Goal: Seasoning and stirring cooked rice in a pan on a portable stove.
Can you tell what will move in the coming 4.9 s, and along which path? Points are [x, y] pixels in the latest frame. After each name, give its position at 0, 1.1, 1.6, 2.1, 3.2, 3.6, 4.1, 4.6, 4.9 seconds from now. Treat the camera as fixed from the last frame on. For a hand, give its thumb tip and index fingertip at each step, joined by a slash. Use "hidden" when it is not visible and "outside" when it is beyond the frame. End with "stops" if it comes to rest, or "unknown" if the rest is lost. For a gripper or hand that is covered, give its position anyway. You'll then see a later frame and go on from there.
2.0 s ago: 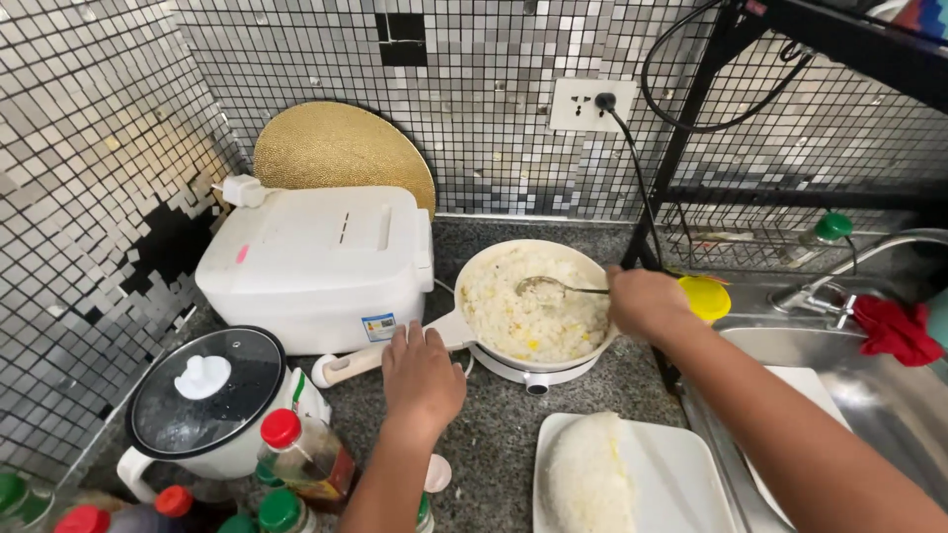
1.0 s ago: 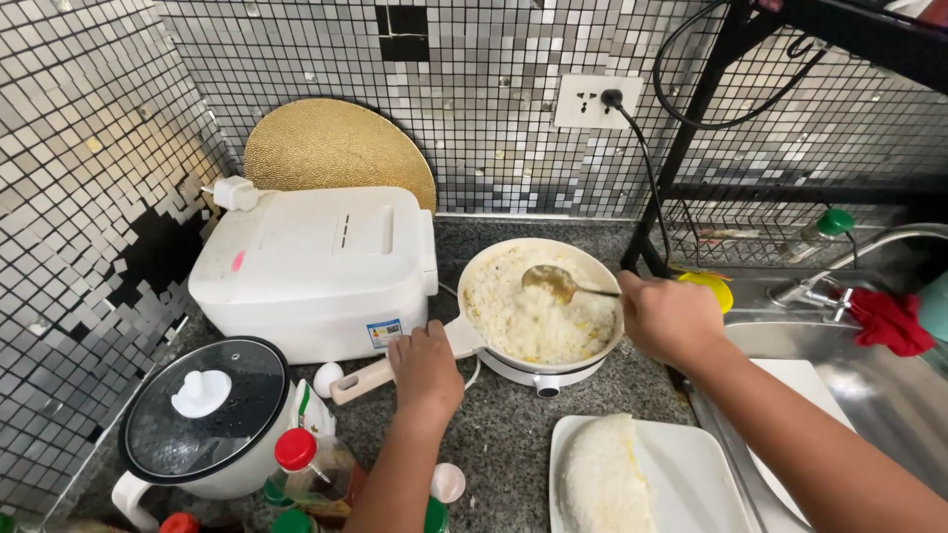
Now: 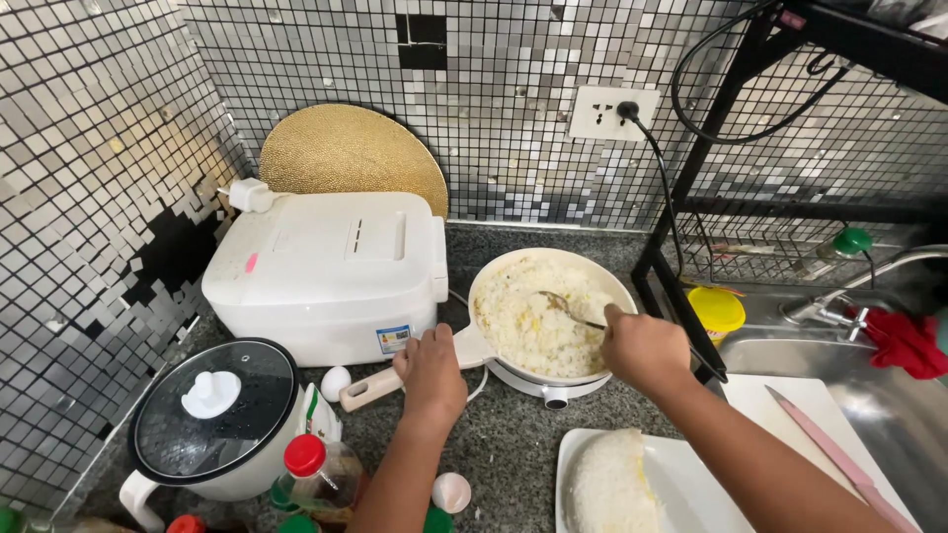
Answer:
metal spoon: [572, 314] [570, 293] [571, 325] [558, 338] [603, 269] [573, 294] [604, 297] [587, 311] [551, 306]
left hand: [444, 372]/[448, 336] [451, 371]/[446, 337] [451, 357]/[447, 350] stops
right hand: [618, 327]/[620, 326] [618, 307]/[623, 304] [626, 335]/[618, 323] [617, 342]/[622, 343] [639, 287]/[638, 275] [613, 308]/[615, 307] [667, 323]/[665, 318] [633, 321]/[631, 313] [607, 311]/[609, 311]

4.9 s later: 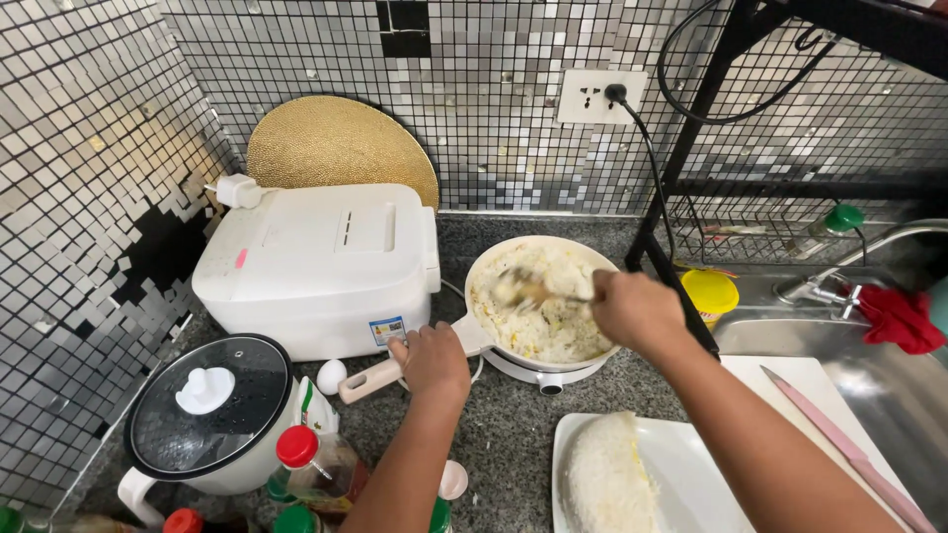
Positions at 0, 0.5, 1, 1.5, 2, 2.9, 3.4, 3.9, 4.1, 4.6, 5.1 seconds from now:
metal spoon: [545, 293] [599, 255] [592, 252] [577, 271] [577, 286] [574, 296] [609, 273] [597, 310] [583, 301] [582, 305] [581, 333]
right hand: [602, 297]/[603, 297] [642, 280]/[637, 268] [635, 277]/[632, 273] [610, 281]/[612, 280] [626, 306]/[632, 299] [632, 307]/[622, 297] [641, 296]/[643, 291] [629, 330]/[632, 317] [620, 333]/[622, 318] [644, 342]/[646, 334] [637, 340]/[643, 338]

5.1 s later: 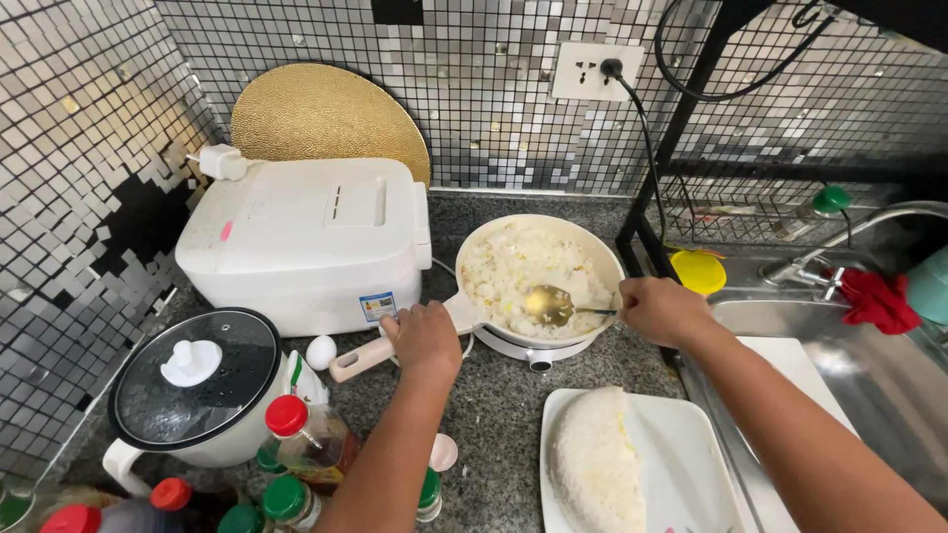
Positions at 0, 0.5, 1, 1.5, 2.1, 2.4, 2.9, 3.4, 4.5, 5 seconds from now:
metal spoon: [569, 308] [526, 276] [556, 230] [503, 250] [577, 270] [574, 258] [507, 295] [542, 224] [575, 271] [548, 305]
right hand: [623, 315]/[629, 313] [580, 279]/[581, 276] [605, 244]/[599, 233] [568, 253]/[548, 246] [634, 276]/[631, 267] [631, 275]/[624, 264] [559, 313]/[543, 293] [585, 239]/[583, 232] [632, 271]/[635, 259] [598, 301]/[596, 293]

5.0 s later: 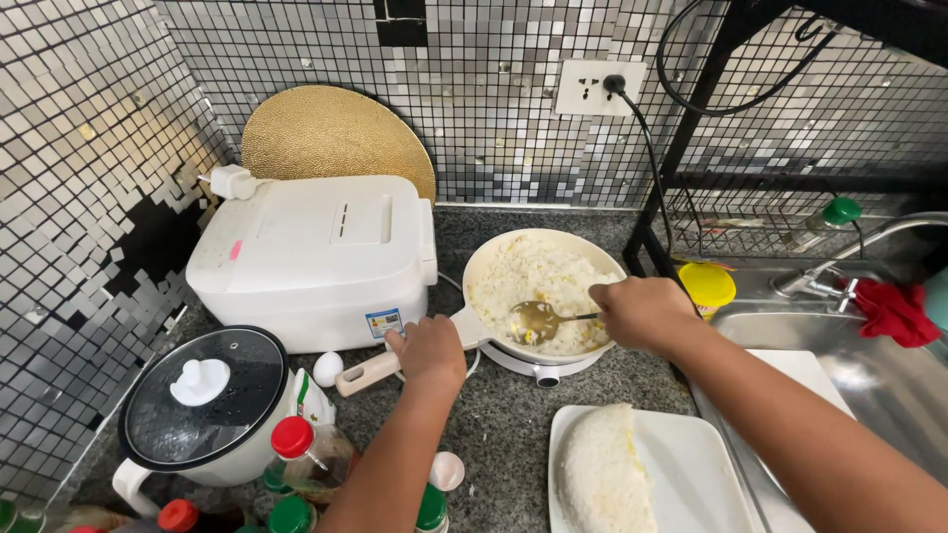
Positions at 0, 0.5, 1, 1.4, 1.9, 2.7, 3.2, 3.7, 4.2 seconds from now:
metal spoon: [555, 320] [554, 269] [583, 239] [556, 255] [564, 275] [588, 310] [571, 267] [603, 263] [592, 305]
left hand: [446, 345]/[442, 340] [447, 352]/[433, 322] [453, 349]/[441, 331] [455, 354]/[444, 335] [454, 354]/[443, 334] [453, 337]/[446, 325] [454, 338]/[447, 328] [454, 342]/[447, 332] [456, 344]/[452, 335]
right hand: [606, 315]/[604, 308] [602, 287]/[589, 271] [630, 255]/[623, 246] [586, 263]/[594, 260] [594, 283]/[605, 278] [643, 310]/[649, 305] [620, 283]/[619, 277] [637, 284]/[637, 275] [611, 310]/[613, 304]

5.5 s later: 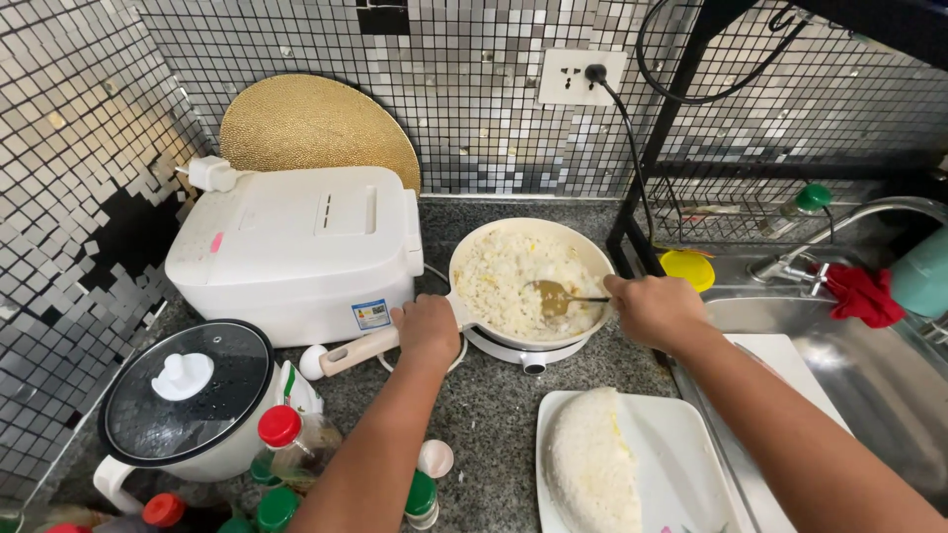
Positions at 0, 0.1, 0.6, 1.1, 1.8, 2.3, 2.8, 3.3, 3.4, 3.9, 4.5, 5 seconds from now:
metal spoon: [569, 298] [573, 286] [564, 276] [590, 269] [570, 284] [560, 270] [573, 282] [548, 294] [559, 265] [554, 241] [509, 239] [537, 262]
right hand: [622, 305]/[619, 297] [623, 293]/[621, 286] [619, 291]/[613, 280] [613, 284]/[618, 282] [595, 294]/[599, 281] [615, 286]/[630, 287] [623, 297]/[618, 289] [594, 302]/[590, 288] [607, 279]/[603, 262] [611, 259]/[600, 250] [547, 235]/[548, 228] [607, 276]/[601, 257]

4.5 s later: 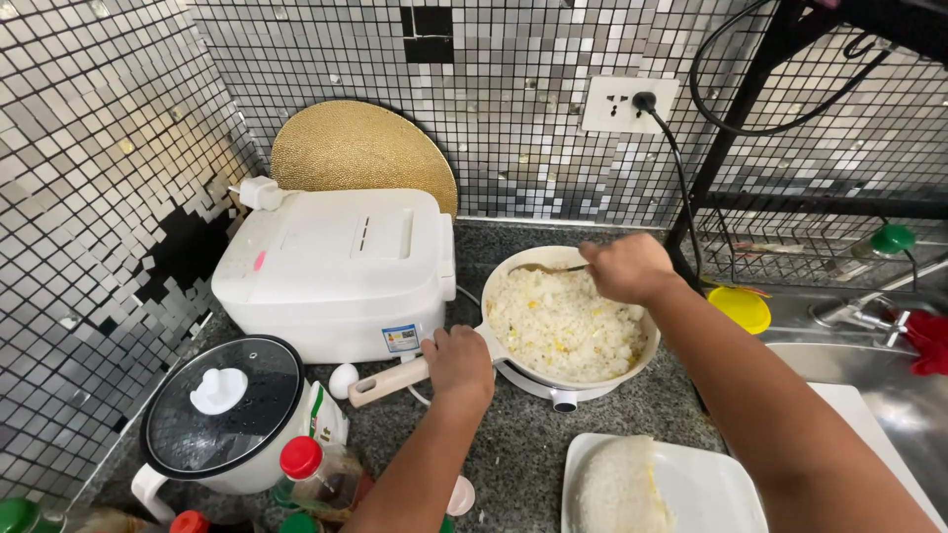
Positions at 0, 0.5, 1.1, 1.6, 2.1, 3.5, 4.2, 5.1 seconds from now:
metal spoon: [551, 268] [580, 295] [542, 339] [570, 262] [527, 282] [584, 302] [606, 293] [617, 338]
left hand: [476, 370]/[465, 348] [476, 366]/[466, 350] [480, 362]/[469, 344] [478, 363]/[468, 350] [475, 366]/[466, 353] [475, 366]/[466, 349] [474, 351]/[465, 329] [488, 432]/[472, 370]
right hand: [592, 266]/[593, 258] [656, 315]/[650, 294] [596, 357]/[585, 335] [612, 270]/[608, 259] [575, 282]/[561, 268] [628, 338]/[621, 321] [657, 331]/[653, 319] [636, 387]/[643, 349]

